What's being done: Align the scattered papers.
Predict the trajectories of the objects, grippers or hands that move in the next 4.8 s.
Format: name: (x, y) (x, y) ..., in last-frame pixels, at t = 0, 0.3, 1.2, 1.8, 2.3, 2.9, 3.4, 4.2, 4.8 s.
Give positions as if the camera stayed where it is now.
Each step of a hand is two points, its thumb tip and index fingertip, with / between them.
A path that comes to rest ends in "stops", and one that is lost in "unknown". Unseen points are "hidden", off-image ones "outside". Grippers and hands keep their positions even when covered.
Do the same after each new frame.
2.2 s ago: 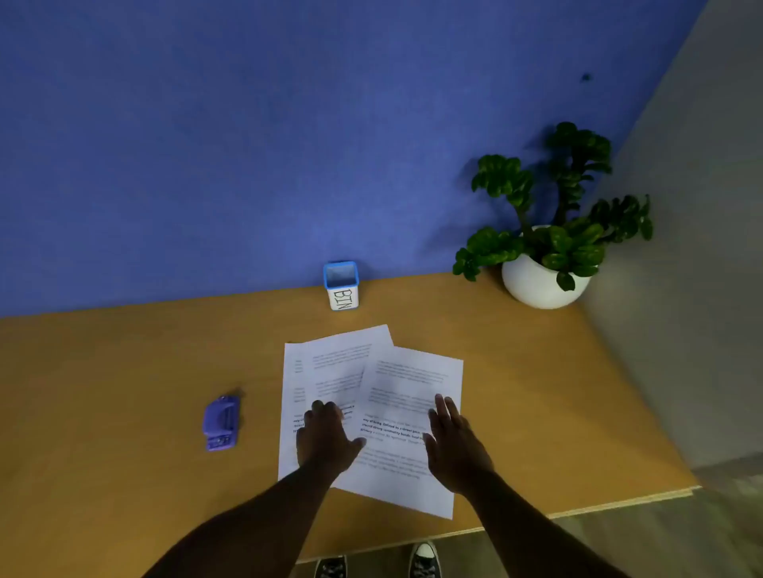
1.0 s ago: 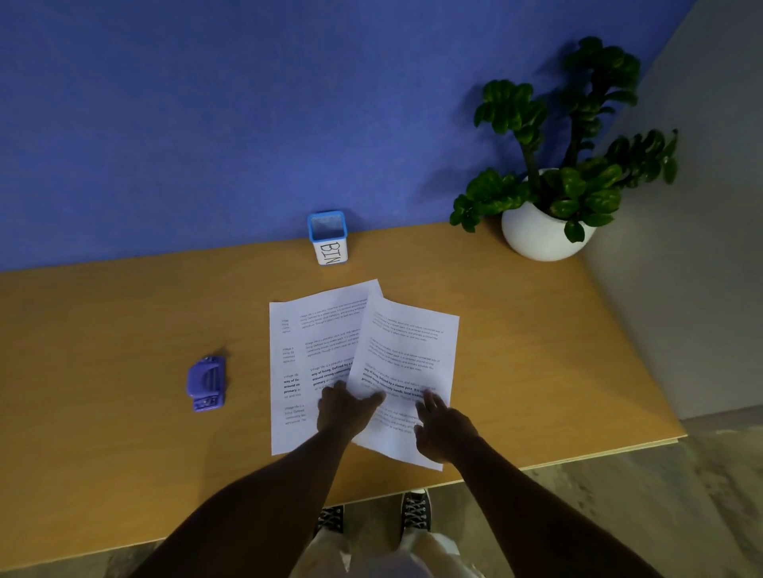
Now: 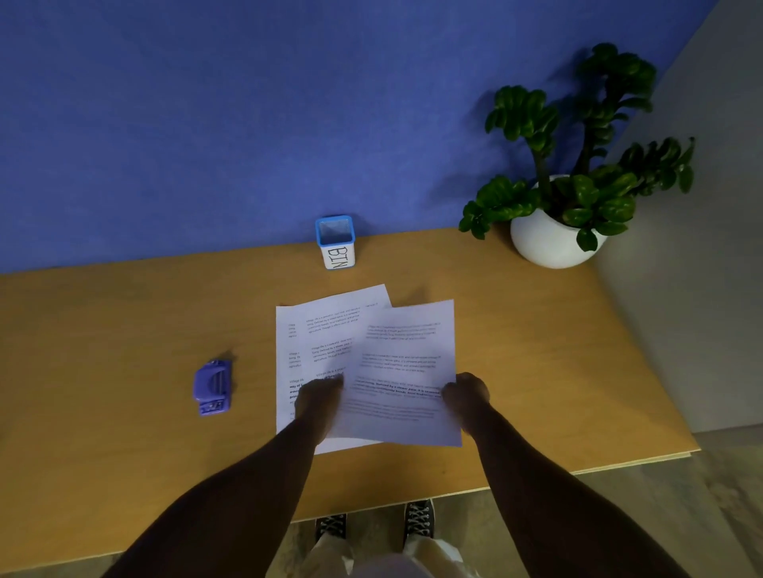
printed paper sheet: (399, 373) (407, 369) (410, 362) (391, 365) (401, 385) (395, 385) (373, 385) (380, 385) (374, 307)
printed paper sheet: (340, 354) (338, 356) (345, 357) (330, 360) (348, 369) (338, 375) hidden hidden hidden
printed paper sheet: (291, 369) (291, 369) (291, 369) (291, 369) (317, 369) (310, 372) hidden hidden hidden
left hand: (344, 377)/(341, 389) (340, 379)/(302, 389) (322, 378)/(327, 380) (337, 373)/(345, 371) (314, 388)/(294, 386) (318, 403)/(293, 390) (331, 381)/(329, 394) (345, 395)/(351, 391) (346, 342)/(339, 325)
right hand: (452, 391)/(443, 389) (458, 387)/(455, 383) (460, 389)/(450, 382) (429, 370)/(435, 364) (446, 392)/(438, 383) (438, 392)/(431, 382) (426, 392)/(412, 379) (416, 383)/(426, 393) (403, 332)/(408, 313)

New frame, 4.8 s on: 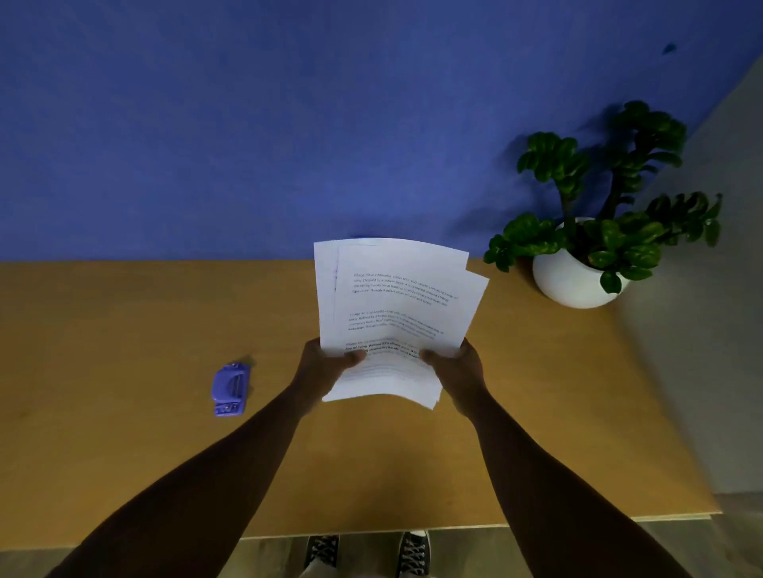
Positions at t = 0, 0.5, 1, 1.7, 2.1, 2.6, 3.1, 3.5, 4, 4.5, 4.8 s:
printed paper sheet: (396, 327) (388, 347) (388, 348) (403, 320) (418, 301) (395, 304) (382, 325) (386, 341) (389, 348) (388, 361) (391, 353)
left hand: (365, 358)/(360, 340) (365, 365)/(356, 340) (362, 369)/(355, 345) (334, 338)/(328, 327) (342, 340)/(339, 334) (341, 341)/(340, 329) (319, 340)/(317, 330) (331, 367)/(324, 351) (333, 356)/(328, 345) (329, 373)/(324, 360) (328, 330)/(318, 319)
right hand: (422, 354)/(428, 336) (428, 361)/(434, 342) (431, 366)/(434, 346) (443, 342)/(448, 327) (440, 341)/(444, 326) (438, 352)/(449, 326) (448, 356)/(454, 343) (451, 382)/(455, 356) (460, 362)/(461, 347) (458, 374)/(463, 362) (470, 358)/(467, 348)

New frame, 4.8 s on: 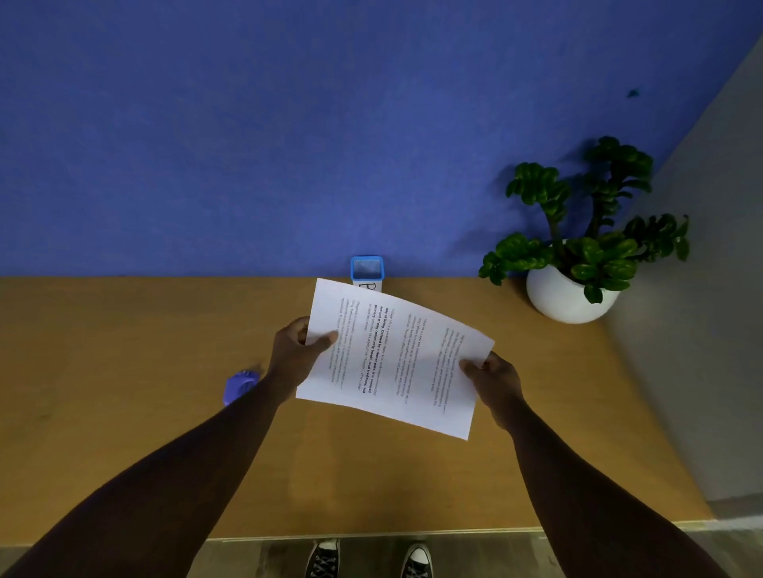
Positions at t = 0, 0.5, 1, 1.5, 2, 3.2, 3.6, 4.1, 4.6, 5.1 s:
printed paper sheet: (393, 358) (418, 334) (407, 312) (385, 301) (400, 320) (395, 351) (407, 329) (424, 300) (418, 296) (402, 314)
left hand: (335, 335)/(326, 325) (329, 332)/(317, 322) (362, 323)/(363, 318) (350, 308)/(354, 296) (358, 320)/(366, 313) (352, 350)/(355, 342) (347, 337)/(348, 328) (349, 320)/(343, 307) (365, 322)/(359, 306) (343, 320)/(342, 307)
right hand: (466, 363)/(464, 353) (481, 362)/(478, 351) (455, 363)/(460, 346) (446, 355)/(452, 341) (438, 354)/(440, 341) (437, 357)/(438, 346) (445, 340)/(446, 331) (445, 336)/(448, 322) (437, 337)/(443, 320) (470, 341)/(488, 335)

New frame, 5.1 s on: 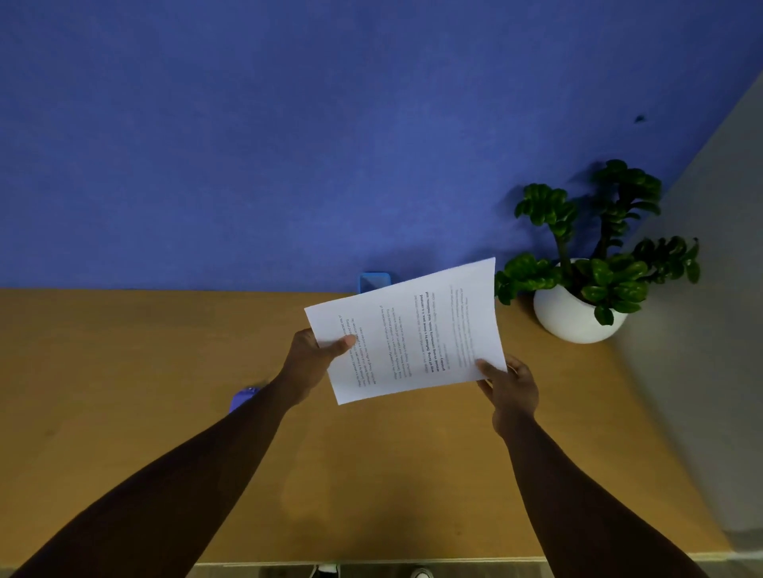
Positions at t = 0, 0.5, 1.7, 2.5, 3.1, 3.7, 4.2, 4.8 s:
printed paper sheet: (411, 334) (414, 352) (416, 373) (411, 377) (425, 345) (406, 321) (391, 344) (403, 384)
left hand: (352, 339)/(351, 326) (354, 352)/(357, 342) (366, 373)/(363, 369) (355, 349)/(355, 347) (347, 346)/(346, 342) (385, 337)/(384, 330) (375, 343)/(372, 331) (380, 377)/(380, 362)
right hand: (480, 362)/(498, 356) (468, 382)/(477, 368) (468, 387)/(478, 375) (475, 377)/(479, 368) (482, 365)/(484, 354) (451, 367)/(456, 348) (456, 377)/(460, 368) (442, 385)/(441, 378)

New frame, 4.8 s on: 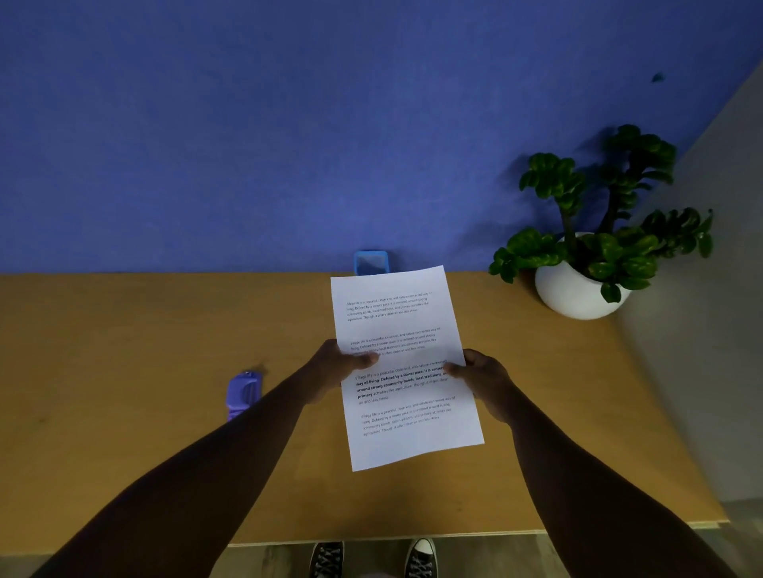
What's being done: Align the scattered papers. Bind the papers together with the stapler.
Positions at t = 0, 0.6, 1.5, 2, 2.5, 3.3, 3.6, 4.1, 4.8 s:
printed paper sheet: (403, 366) (406, 373) (406, 386) (387, 381) (384, 384) (386, 396) (386, 400) stops
purple hole punch: (243, 393) (243, 393) (245, 392) (290, 384) (316, 383) (328, 389) stops
left hand: (380, 360)/(380, 344) (301, 351)/(303, 348) (239, 393)/(235, 407) (282, 383)/(280, 396) (310, 380)/(303, 393) (320, 385)/(313, 389) (321, 388)/(316, 393) (319, 388)/(317, 401) (332, 384)/(321, 398)
right hand: (443, 366)/(442, 359) (446, 380)/(442, 371) (444, 391)/(440, 384) (426, 388)/(422, 379) (425, 390)/(421, 382) (426, 402)/(420, 392) (425, 407)/(422, 397) (424, 401)/(422, 393) (431, 396)/(430, 394)

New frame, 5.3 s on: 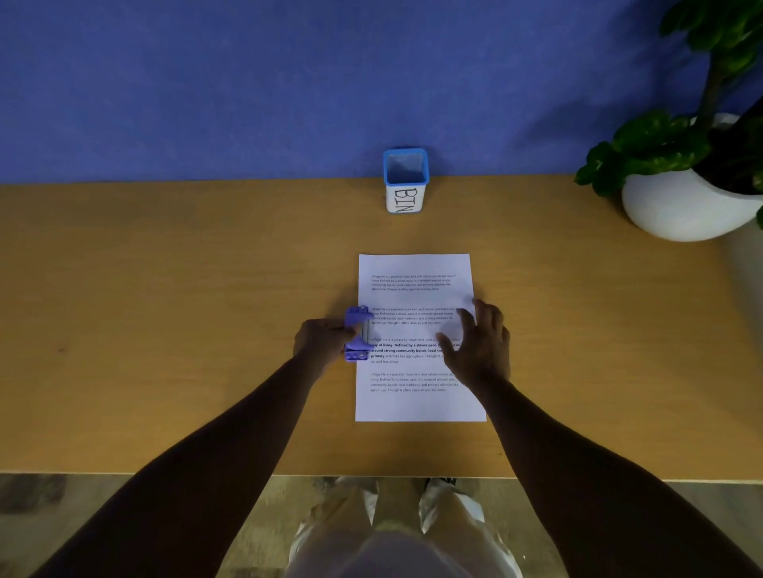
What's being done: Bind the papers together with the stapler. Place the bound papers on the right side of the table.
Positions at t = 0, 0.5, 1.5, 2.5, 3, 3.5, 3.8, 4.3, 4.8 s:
printed paper sheet: (418, 335) (418, 335) (418, 335) (418, 335) (418, 335) (425, 336) (439, 337) (447, 322) (453, 314)
left hand: (359, 330)/(354, 330) (362, 327)/(340, 316) (360, 328)/(338, 317) (332, 362)/(337, 367) (358, 368)/(357, 380) (371, 378)/(364, 381) (399, 375)/(389, 372) (408, 364)/(403, 349) (410, 350)/(408, 339)
right hand: (440, 335)/(462, 313) (421, 348)/(444, 311) (419, 344)/(440, 309) (444, 353)/(463, 333) (450, 362)/(466, 342) (459, 365)/(476, 344) (473, 368)/(492, 346) (491, 347)/(513, 342) (511, 326)/(511, 313)

